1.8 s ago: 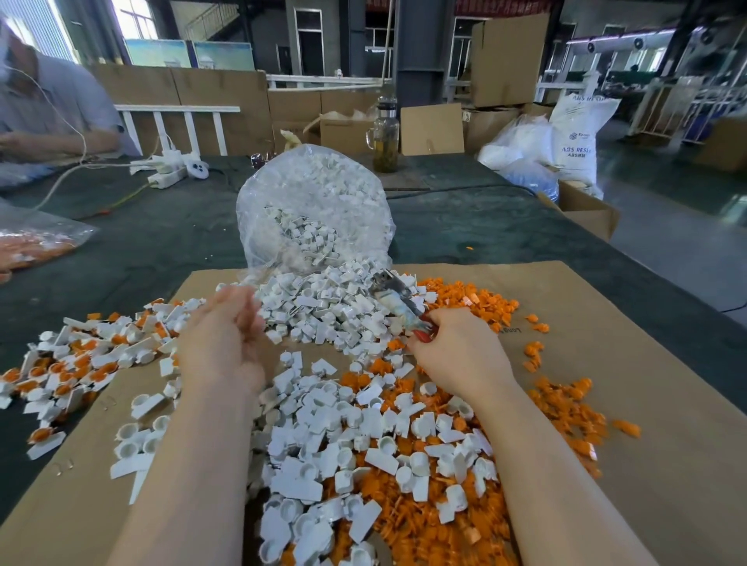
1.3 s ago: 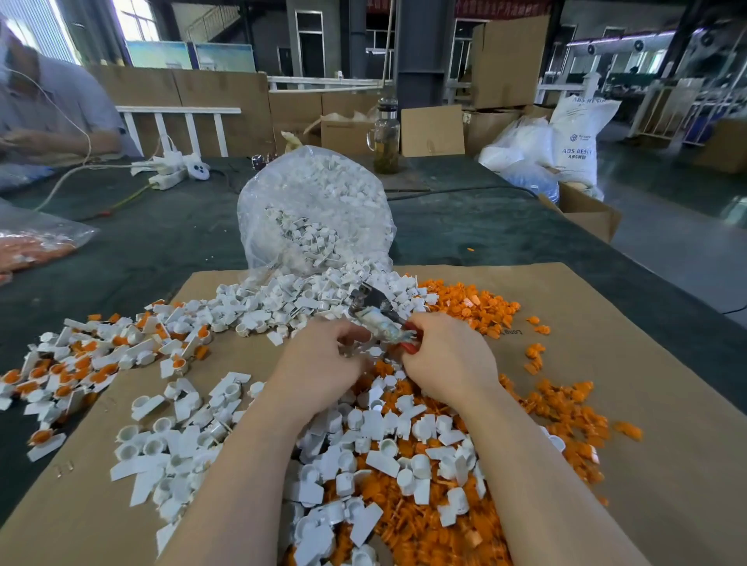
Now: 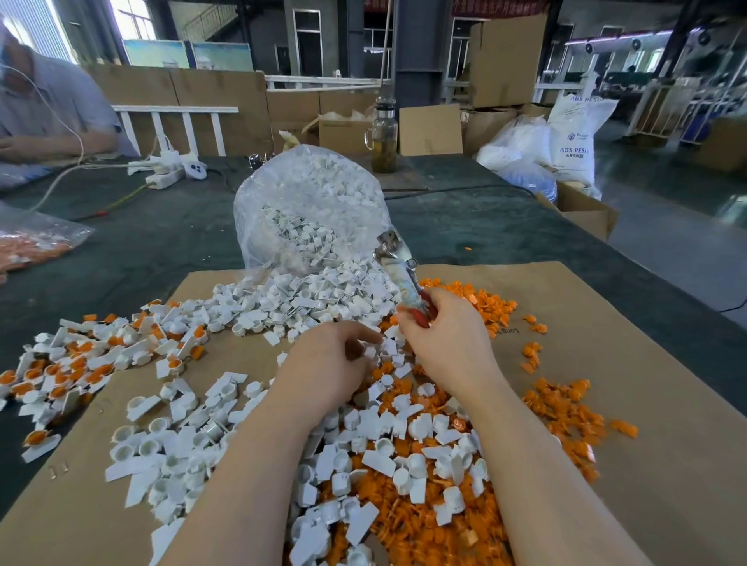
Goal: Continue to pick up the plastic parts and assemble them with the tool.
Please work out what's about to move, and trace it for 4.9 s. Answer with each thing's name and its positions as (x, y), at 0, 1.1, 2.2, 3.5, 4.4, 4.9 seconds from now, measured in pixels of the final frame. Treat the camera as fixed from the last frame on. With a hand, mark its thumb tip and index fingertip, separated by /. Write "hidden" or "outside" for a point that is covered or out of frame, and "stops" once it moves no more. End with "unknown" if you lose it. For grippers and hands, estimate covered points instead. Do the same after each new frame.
metal pliers with taped red handles: (403, 278) (397, 266) (393, 272) (378, 301) (370, 307) (378, 299)
white plastic part: hidden (349, 304) (374, 306) (327, 279) (324, 280) (275, 281)
orange plastic part: hidden (384, 301) (383, 305) (340, 279) (337, 278) (270, 280)
left hand: (370, 349)/(385, 330) (366, 306)/(354, 301) (387, 309)/(376, 308) (335, 278)/(330, 281) (330, 282)/(330, 284) (275, 286)/(282, 284)
right hand: (401, 304)/(406, 302) (386, 300)/(395, 294) (386, 305)/(392, 304) (377, 347)/(380, 342) (376, 346)/(373, 354) (382, 332)/(385, 337)

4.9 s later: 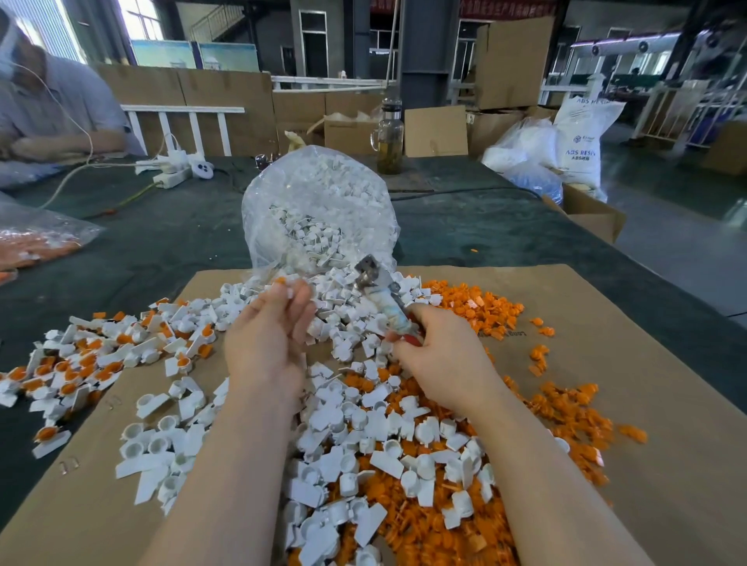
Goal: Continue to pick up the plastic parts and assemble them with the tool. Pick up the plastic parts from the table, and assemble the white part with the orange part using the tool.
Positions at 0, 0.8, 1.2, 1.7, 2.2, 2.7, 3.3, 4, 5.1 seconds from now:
metal pliers with taped red handles: (386, 300) (377, 332) (375, 339) (410, 285) (419, 270) (414, 271) (406, 277) (398, 281) (389, 313)
white plastic part: hidden hidden hidden (357, 311) (353, 310) (375, 306) (383, 305) (373, 305) (340, 286)
orange plastic part: hidden hidden hidden (405, 320) (404, 308) (392, 301) (394, 304) (384, 304) (352, 285)
left hand: (284, 286)/(291, 284) (318, 307)/(319, 302) (346, 352)/(346, 344) (360, 315)/(357, 309) (365, 316)/(360, 309) (382, 312)/(374, 311) (389, 314)/(385, 312) (382, 302)/(376, 306) (349, 289)/(348, 288)
right hand: (389, 333)/(393, 338) (394, 351)/(398, 358) (391, 357)/(398, 361) (405, 316)/(408, 314) (403, 303)/(410, 299) (395, 300)/(403, 294) (396, 314)/(405, 307) (392, 315)/(395, 306) (392, 355)/(381, 350)

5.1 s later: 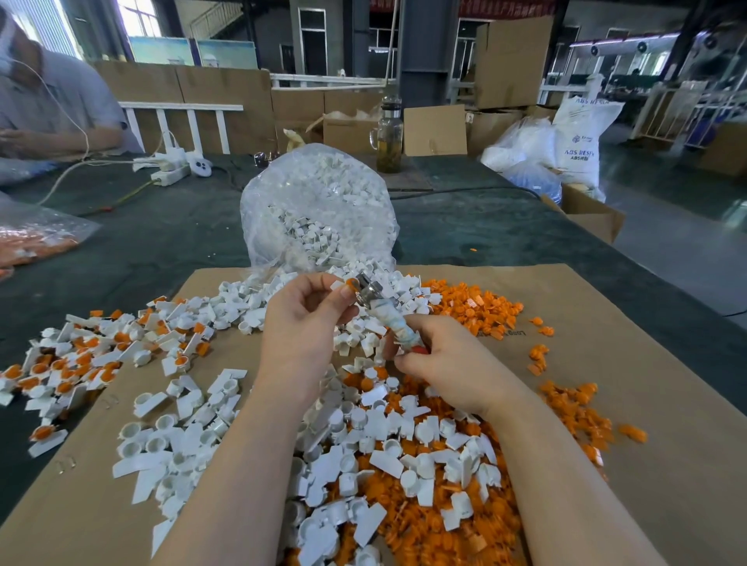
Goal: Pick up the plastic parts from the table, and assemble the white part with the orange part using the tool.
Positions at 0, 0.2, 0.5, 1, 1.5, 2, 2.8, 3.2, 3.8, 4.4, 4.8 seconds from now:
metal pliers with taped red handles: (388, 313) (386, 311) (383, 313) (400, 302) (400, 307) (369, 346) (395, 293) (402, 289) (403, 289) (413, 275) (409, 277)
white plastic part: (338, 285) (337, 284) (335, 286) (217, 299) hidden hidden hidden hidden hidden hidden hidden
orange plastic part: (351, 285) (350, 283) (347, 285) (206, 299) hidden hidden hidden hidden hidden hidden hidden
orange plastic part: hidden hidden hidden hidden hidden hidden (387, 321) (388, 323) (392, 324) (390, 310) (392, 307)
left hand: (347, 288)/(347, 287) (345, 288)/(346, 288) (344, 290)/(346, 289) (220, 306)/(224, 298) (295, 293)/(293, 288) (319, 334)/(336, 331) (376, 328)/(380, 319) (377, 333)/(371, 321) (353, 369)/(362, 359) (375, 308)/(362, 311) (384, 316)/(376, 313)
right hand: (391, 355)/(380, 349) (396, 354)/(378, 353) (394, 353)/(383, 355) (401, 334)/(408, 341) (400, 335)/(415, 347) (372, 366)/(393, 371) (385, 324)/(390, 325) (389, 317)/(399, 323) (395, 318)/(408, 329) (395, 307)/(400, 308) (394, 308)/(408, 313)

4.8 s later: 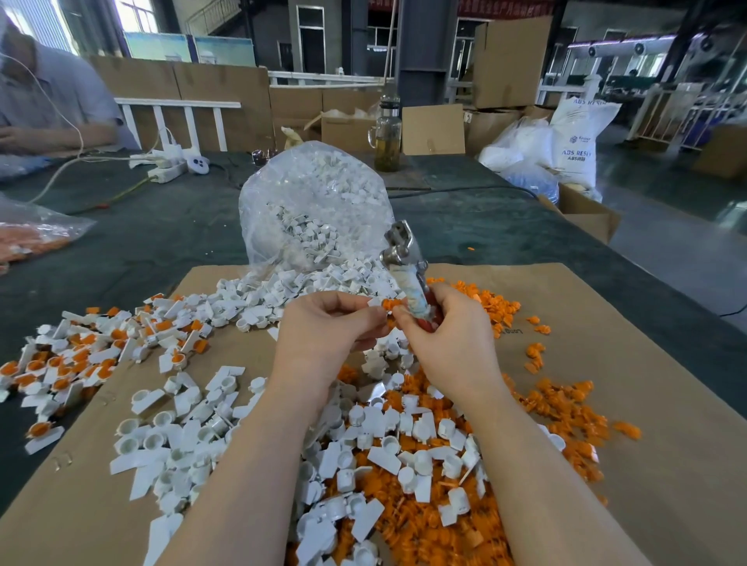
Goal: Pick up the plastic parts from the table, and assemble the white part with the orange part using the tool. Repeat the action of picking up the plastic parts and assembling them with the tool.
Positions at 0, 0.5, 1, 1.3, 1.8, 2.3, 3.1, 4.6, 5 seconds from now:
metal pliers with taped red handles: (409, 274) (402, 279) (397, 280) (410, 277) (387, 306) (381, 307) (404, 293) (393, 291) (407, 283)
white plastic part: (376, 302) (385, 307) (375, 304) (357, 292) (341, 280) (336, 277) hidden hidden hidden
orange plastic part: (391, 303) (394, 307) (387, 307) (371, 292) (355, 279) (348, 276) hidden hidden hidden
left hand: (384, 313)/(376, 309) (389, 309)/(390, 316) (383, 303)/(379, 310) (364, 292)/(358, 293) (349, 283)/(347, 282) (344, 282)/(343, 282) (209, 295)/(210, 289) (379, 324)/(386, 313) (379, 370)/(389, 363)
right hand: (394, 305)/(407, 310) (393, 312)/(405, 310) (397, 317)/(396, 314) (400, 321)/(400, 319) (385, 355)/(382, 344) (390, 351)/(379, 358) (406, 327)/(407, 331) (381, 322)/(388, 317) (395, 314)/(401, 308)

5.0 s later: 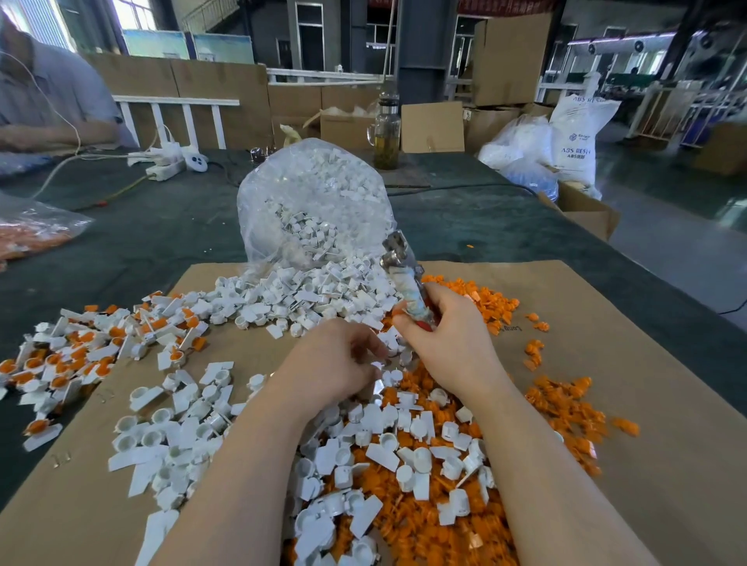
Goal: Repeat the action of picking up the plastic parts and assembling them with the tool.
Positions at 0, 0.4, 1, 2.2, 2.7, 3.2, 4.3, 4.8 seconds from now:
metal pliers with taped red handles: (405, 280) (406, 277) (411, 269) (409, 270) (403, 274) (401, 279) (387, 307) (399, 295)
white plastic part: hidden (378, 353) (351, 296) (375, 299) (379, 302) (366, 298) (341, 282) (264, 281)
orange plastic part: (397, 310) (397, 309) (393, 303) (388, 298) (391, 299) (378, 298) (353, 282) (254, 277)
left hand: (377, 367)/(387, 360) (379, 352)/(384, 346) (346, 294)/(353, 289) (388, 308)/(379, 307) (392, 310)/(379, 311) (375, 297)/(368, 303) (350, 287)/(349, 286) (263, 282)/(268, 281)
right hand: (393, 311)/(399, 305) (394, 308)/(400, 300) (393, 301)/(400, 296) (392, 299)/(405, 301) (390, 303)/(399, 298) (393, 312)/(393, 304) (391, 347)/(380, 347) (395, 328)/(397, 326)

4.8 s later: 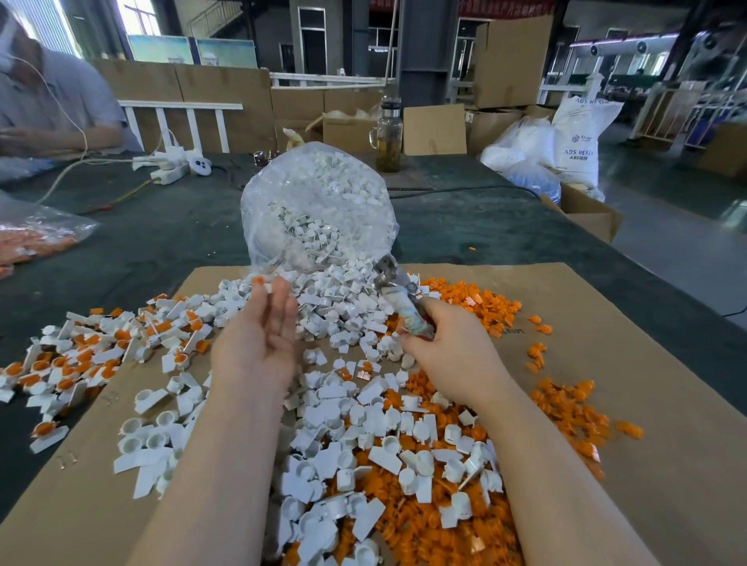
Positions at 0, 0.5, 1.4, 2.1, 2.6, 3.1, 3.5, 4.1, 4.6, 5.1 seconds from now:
metal pliers with taped red handles: (402, 299) (420, 291) (404, 291) (400, 286) stops
white plastic part: hidden hidden hidden hidden hidden hidden (365, 305) (382, 306) stops
left hand: (266, 286)/(271, 285) (217, 287)/(224, 287) (373, 319)/(374, 314) (394, 328)/(378, 316) (380, 363)/(381, 348) (359, 329)/(361, 336) (373, 314)/(366, 305) (389, 312)/(384, 313) (389, 310)/(387, 314) (386, 305)/(383, 312)
right hand: (398, 331)/(400, 329) (415, 319)/(421, 328) (394, 319)/(403, 325) (392, 317)/(397, 319) (403, 310)/(406, 310) (392, 308)/(396, 314) (391, 307)/(399, 305) (394, 310)/(408, 316) (394, 309)/(405, 311) (395, 312)/(402, 317)

